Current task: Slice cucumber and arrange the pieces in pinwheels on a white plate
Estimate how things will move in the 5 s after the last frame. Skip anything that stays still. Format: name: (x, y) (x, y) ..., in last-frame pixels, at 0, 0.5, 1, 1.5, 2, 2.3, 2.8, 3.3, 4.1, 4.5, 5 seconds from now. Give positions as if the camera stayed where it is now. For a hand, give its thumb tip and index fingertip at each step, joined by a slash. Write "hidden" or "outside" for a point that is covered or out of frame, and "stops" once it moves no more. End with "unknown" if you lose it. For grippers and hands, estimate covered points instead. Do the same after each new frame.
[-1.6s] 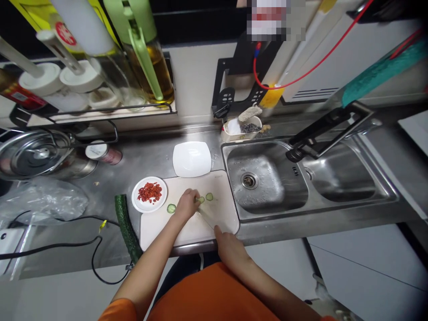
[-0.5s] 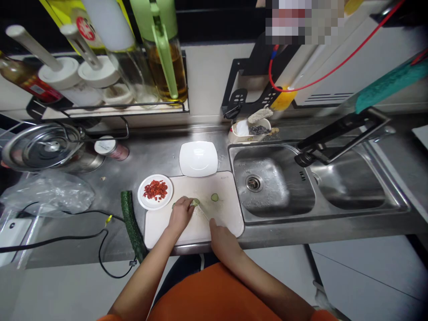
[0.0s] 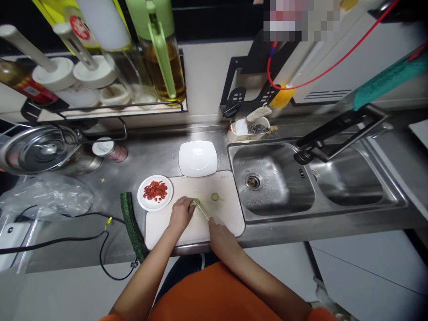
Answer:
black-handled kitchen knife: (208, 218) (214, 223) (216, 224) (217, 224) (220, 227) (219, 226) (219, 220) (218, 219) (212, 216) (211, 216) (213, 221)
thin cucumber slice: (196, 202) (197, 203) (180, 206) (177, 207) stops
thin cucumber slice: (215, 196) (215, 196) (215, 196) (215, 196) (216, 198) (216, 198) (200, 202) stops
left hand: (192, 205)/(195, 201) (193, 204)/(194, 202) (178, 207)/(179, 205) (185, 204)/(185, 199) (212, 200)/(213, 197) (215, 198)/(215, 199) (198, 198)/(204, 198) (196, 204)/(196, 200) stops
right hand: (219, 233)/(211, 223) (230, 242)/(220, 233) (234, 244)/(223, 234) (235, 244)/(224, 237) (234, 242)/(225, 236) (235, 242)/(224, 235) (235, 237)/(225, 227) (232, 237)/(224, 225) (223, 230)/(216, 222) (222, 232)/(215, 223) (227, 238)/(219, 228)

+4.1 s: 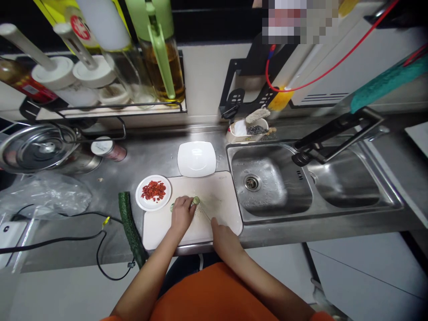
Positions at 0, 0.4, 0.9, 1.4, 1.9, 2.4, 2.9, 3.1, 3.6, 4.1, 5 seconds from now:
black-handled kitchen knife: (210, 217) (209, 216) (212, 222) (216, 224) (214, 225) (233, 207) (230, 202) (230, 201) (230, 210) stops
white square plate: (197, 159) (197, 159) (197, 159) (197, 159) (197, 159) (197, 159) (197, 159) (197, 159) (197, 159) (199, 174) (202, 198)
thin cucumber slice: (196, 201) (196, 200) (196, 201) (181, 204) (175, 207) stops
left hand: (194, 204)/(195, 198) (195, 203)/(195, 198) (195, 203)/(195, 199) (179, 205)/(176, 205) (170, 210)/(169, 210) (173, 209)/(174, 206) (175, 194)/(175, 192) (175, 191)/(176, 187) (182, 168)/(180, 167) (182, 185)/(179, 187) (185, 212)/(183, 212)
right hand: (220, 230)/(214, 223) (220, 232)/(213, 224) (224, 238)/(217, 228) (231, 239)/(221, 231) (230, 238)/(220, 229) (237, 227)/(230, 210) (232, 221)/(227, 208) (232, 221)/(226, 210) (219, 163)/(217, 163) (220, 177)/(220, 177) (224, 202)/(225, 200)

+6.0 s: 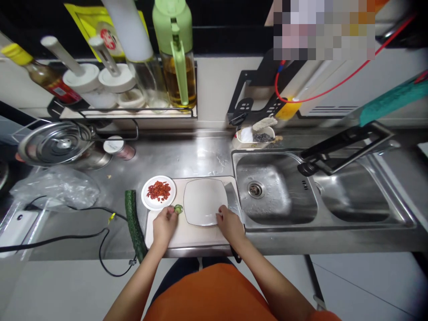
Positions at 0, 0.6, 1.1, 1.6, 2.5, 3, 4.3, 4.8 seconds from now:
thin cucumber slice: (178, 209) (178, 209) (178, 209) (179, 208) (191, 207) (197, 199) (206, 186) (205, 184)
left hand: (176, 211)/(174, 212) (177, 209)/(175, 207) (173, 210)/(174, 211) (175, 210)/(175, 209) (179, 202)/(176, 201) (195, 193)/(193, 199) (203, 182)/(204, 179) (204, 185)/(205, 183)
right hand: (220, 215)/(219, 213) (193, 207)/(191, 208) (184, 209)/(181, 210) (185, 209)/(180, 207) (194, 208)/(190, 208) (202, 199)/(201, 200) (210, 186)/(210, 189) (210, 199)/(204, 189)

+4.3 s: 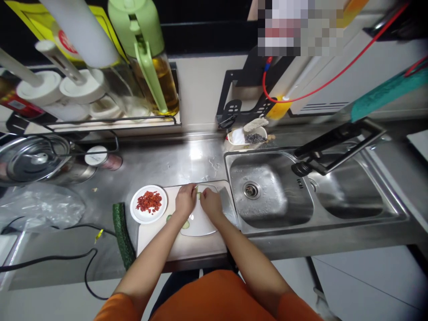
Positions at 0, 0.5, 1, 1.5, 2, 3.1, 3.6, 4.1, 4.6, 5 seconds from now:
thin cucumber slice: (186, 224) (186, 224) (186, 224) (186, 224) (186, 224) (186, 224) (185, 223) (184, 232) (189, 221) (197, 215)
left hand: (195, 189)/(196, 186) (196, 192)/(198, 190) (195, 195)/(198, 189) (194, 196)/(198, 189) (190, 197)/(194, 191) (189, 197)/(194, 193) (181, 229)/(184, 220) (180, 233)/(177, 230) (188, 224)/(187, 220) (194, 211)/(196, 209)
right hand: (203, 193)/(202, 195) (203, 206)/(197, 196) (201, 207)/(196, 196) (201, 207)/(197, 196) (201, 209)/(198, 200) (203, 207)/(199, 200) (188, 225)/(186, 219) (189, 234)/(184, 231) (190, 221)/(192, 221) (198, 217)/(197, 217)

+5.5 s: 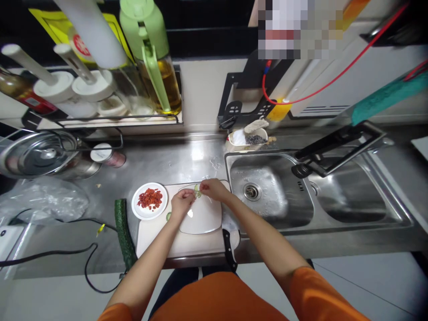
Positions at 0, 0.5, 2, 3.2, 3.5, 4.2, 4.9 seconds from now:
thin cucumber slice: (169, 216) (169, 216) (169, 216) (169, 216) (170, 217) (186, 220) (204, 217)
left hand: (195, 194)/(194, 192) (194, 192)/(194, 191) (192, 193)/(196, 195) (168, 221)/(168, 214) (168, 219)/(167, 218) (186, 219)/(183, 218) (202, 217)/(202, 212)
right hand: (203, 190)/(201, 191) (200, 185)/(198, 187) (200, 185)/(200, 187) (199, 228)/(195, 227) (197, 228)/(194, 227) (189, 216)/(187, 217) (209, 214)/(208, 216)

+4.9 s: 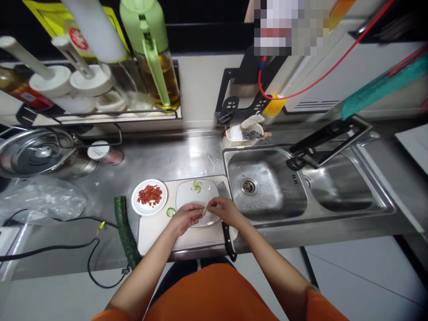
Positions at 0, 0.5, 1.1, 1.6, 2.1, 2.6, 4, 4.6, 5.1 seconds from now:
thin cucumber slice: (204, 210) (211, 202) (213, 201) stops
thin cucumber slice: (171, 212) (171, 212) (171, 212) (171, 212) (171, 212) (171, 212) (171, 211) (190, 213) (205, 214)
left hand: (203, 210)/(202, 206) (207, 204)/(210, 204) (209, 204)/(213, 204) (211, 205)/(214, 202) (211, 204)/(214, 201) (191, 206)/(193, 199) (168, 215)/(169, 213) (190, 207)/(190, 211) (204, 212)/(205, 208)
right hand: (209, 207)/(208, 209) (215, 197)/(214, 199) (216, 197)/(216, 198) (218, 208)/(216, 198) (218, 207)/(215, 198) (218, 208)/(216, 200) (199, 219)/(196, 217) (195, 214)/(193, 215) (210, 215)/(208, 217)

